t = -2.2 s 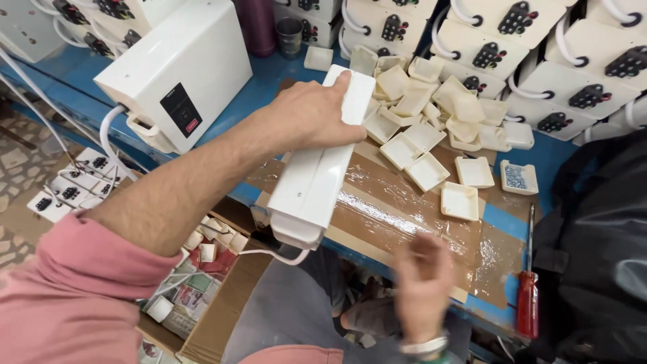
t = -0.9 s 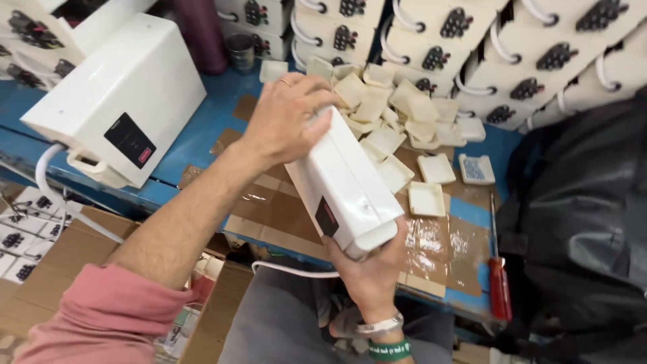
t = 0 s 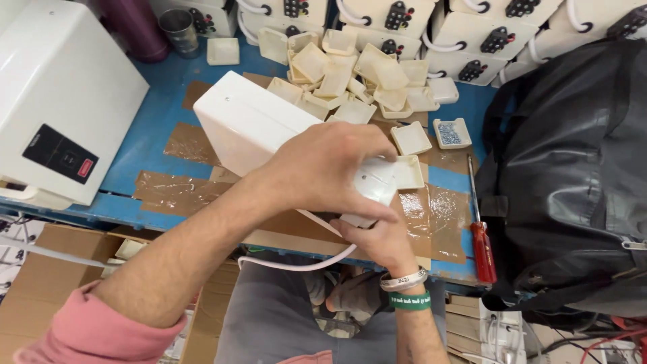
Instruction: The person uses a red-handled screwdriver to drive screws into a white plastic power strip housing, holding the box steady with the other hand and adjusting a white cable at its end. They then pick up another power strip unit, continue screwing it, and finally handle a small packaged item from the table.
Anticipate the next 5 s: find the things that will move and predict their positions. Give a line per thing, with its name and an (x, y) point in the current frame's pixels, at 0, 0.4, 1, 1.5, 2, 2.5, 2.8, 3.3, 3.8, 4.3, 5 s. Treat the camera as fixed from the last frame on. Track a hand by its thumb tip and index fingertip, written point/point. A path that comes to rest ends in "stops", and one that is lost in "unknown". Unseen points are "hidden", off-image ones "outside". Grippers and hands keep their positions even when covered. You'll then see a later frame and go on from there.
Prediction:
white box unit with cable: (283, 142) (285, 140) (282, 145) (280, 147) (280, 146) (291, 155) (290, 156) (290, 157) (291, 159) (292, 158) (281, 155)
red-handled screwdriver: (478, 224) (478, 224) (478, 224) (478, 224) (478, 224) (478, 224) (478, 224) (478, 224) (478, 224) (482, 218) (429, 312)
left hand: (385, 211)/(385, 161) (390, 198)/(394, 188) (381, 203)/(385, 193) (381, 204)/(383, 194) (381, 202)/(383, 193) (331, 211)/(338, 139) (333, 208)/(336, 137) (334, 208)/(337, 138) (337, 209)/(340, 140) (337, 211)/(343, 140) (370, 234)/(370, 167)
right hand: (335, 227)/(348, 192) (335, 224)/(354, 185) (332, 227)/(351, 187) (334, 230)/(345, 203) (332, 229)/(347, 199) (332, 230)/(356, 182) (375, 222)/(392, 187) (382, 200)/(379, 197) (386, 200)/(381, 199) (459, 240)/(479, 219) (435, 341)/(430, 315)

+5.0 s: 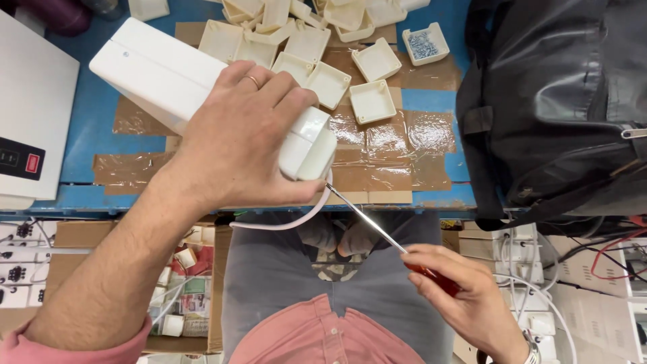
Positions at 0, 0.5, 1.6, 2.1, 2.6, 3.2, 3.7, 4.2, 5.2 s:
white box unit with cable: (207, 101) (202, 101) (210, 110) (224, 110) (224, 110) (224, 110) (224, 110) (224, 110) (220, 121)
red-handled screwdriver: (404, 253) (402, 255) (407, 246) (402, 251) (396, 246) (400, 247) (400, 241) (394, 253) (388, 250)
left hand: (316, 182)/(304, 99) (312, 182)/(303, 103) (318, 188)/(303, 109) (329, 189)/(303, 162) (340, 212)/(358, 206) (336, 209)/(353, 209) (331, 201)/(347, 199) (261, 114)/(247, 94) (273, 114)/(261, 123)
right hand: (415, 279)/(410, 253) (411, 276)/(409, 249) (413, 253)/(425, 237) (410, 252)/(402, 251) (411, 253)/(402, 238) (419, 265)/(424, 242) (408, 260)/(423, 236) (405, 264)/(410, 247) (394, 264)/(406, 241)

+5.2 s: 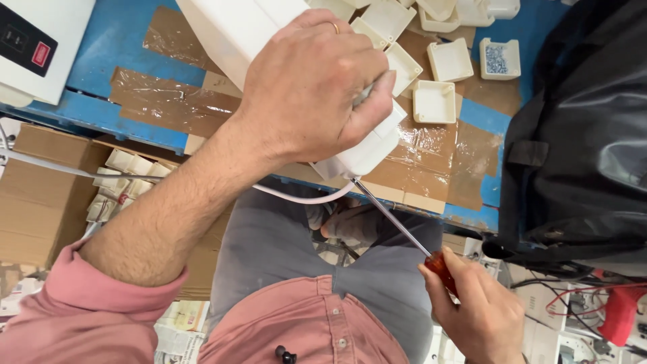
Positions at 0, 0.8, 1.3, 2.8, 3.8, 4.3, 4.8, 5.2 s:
white box unit with cable: (288, 71) (285, 64) (276, 47) (271, 44) (266, 52) (265, 55) (271, 45) (272, 46)
red-handled screwdriver: (427, 255) (427, 257) (420, 244) (469, 224) (467, 233) (466, 232) (501, 201) (493, 160)
left hand: (380, 84)/(356, 89) (372, 88)/(359, 91) (383, 76)/(369, 80) (380, 71)/(368, 80) (375, 85)/(363, 89) (373, 89)/(366, 86) (374, 72)/(363, 82) (381, 70)/(372, 78)
right hand: (424, 268)/(445, 249) (439, 266)/(434, 272) (436, 259)/(434, 279) (493, 248)/(500, 224) (488, 247)/(483, 245) (492, 238)/(488, 256) (502, 224)/(502, 216) (397, 154)/(396, 136)

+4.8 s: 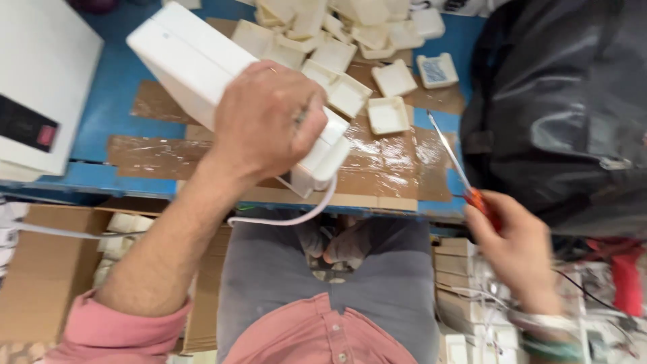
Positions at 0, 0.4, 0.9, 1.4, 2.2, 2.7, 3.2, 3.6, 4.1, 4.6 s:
white box unit with cable: (238, 99) (237, 100) (236, 98) (233, 101) (266, 115) (394, 247) outside outside (496, 340) (496, 342)
red-handled screwdriver: (468, 190) (451, 156) stops
left hand: (315, 104)/(311, 113) (319, 102)/(315, 109) (316, 103)/(315, 106) (314, 104)/(313, 108) (272, 161)/(316, 102) unknown
right hand: (468, 209)/(468, 202) (357, 165)/(358, 151) (339, 157)/(346, 146) (337, 162)/(348, 146) (345, 232)/(359, 209) (412, 292)/(412, 293) outside outside outside outside

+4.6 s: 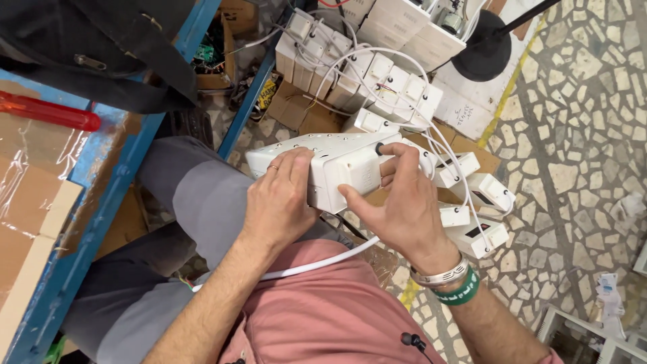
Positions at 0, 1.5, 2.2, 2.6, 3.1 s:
white box unit with cable: (326, 165) (401, 186) (419, 196) (415, 188) (425, 192)
left hand: (305, 193)/(308, 153) (276, 210)/(262, 180) (272, 213)/(258, 185) stops
right hand: (343, 193)/(388, 150) (444, 208)/(434, 213) (483, 214)/(471, 219) (492, 204)/(481, 209) (512, 194)/(508, 199)

